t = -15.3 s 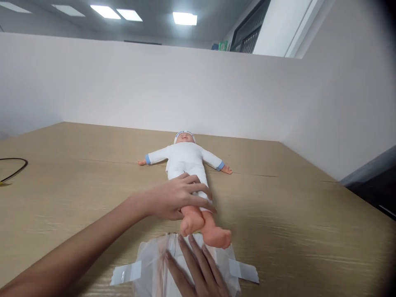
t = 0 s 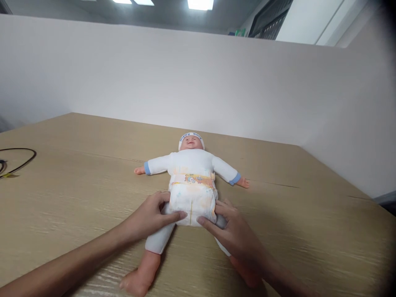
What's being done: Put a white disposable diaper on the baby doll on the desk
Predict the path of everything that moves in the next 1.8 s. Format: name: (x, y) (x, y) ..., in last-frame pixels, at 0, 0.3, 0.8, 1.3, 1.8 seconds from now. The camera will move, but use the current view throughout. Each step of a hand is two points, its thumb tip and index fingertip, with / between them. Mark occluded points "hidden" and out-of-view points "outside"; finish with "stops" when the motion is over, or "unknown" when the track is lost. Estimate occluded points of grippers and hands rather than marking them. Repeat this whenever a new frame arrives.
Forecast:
left hand: (187, 216)/(186, 209) (179, 224)/(182, 210) (181, 221)/(188, 210) (172, 198)/(168, 192) (189, 173)/(172, 178)
right hand: (197, 218)/(198, 217) (195, 225)/(197, 222) (204, 217)/(202, 213) (224, 219)/(223, 214) (211, 182)/(214, 184)

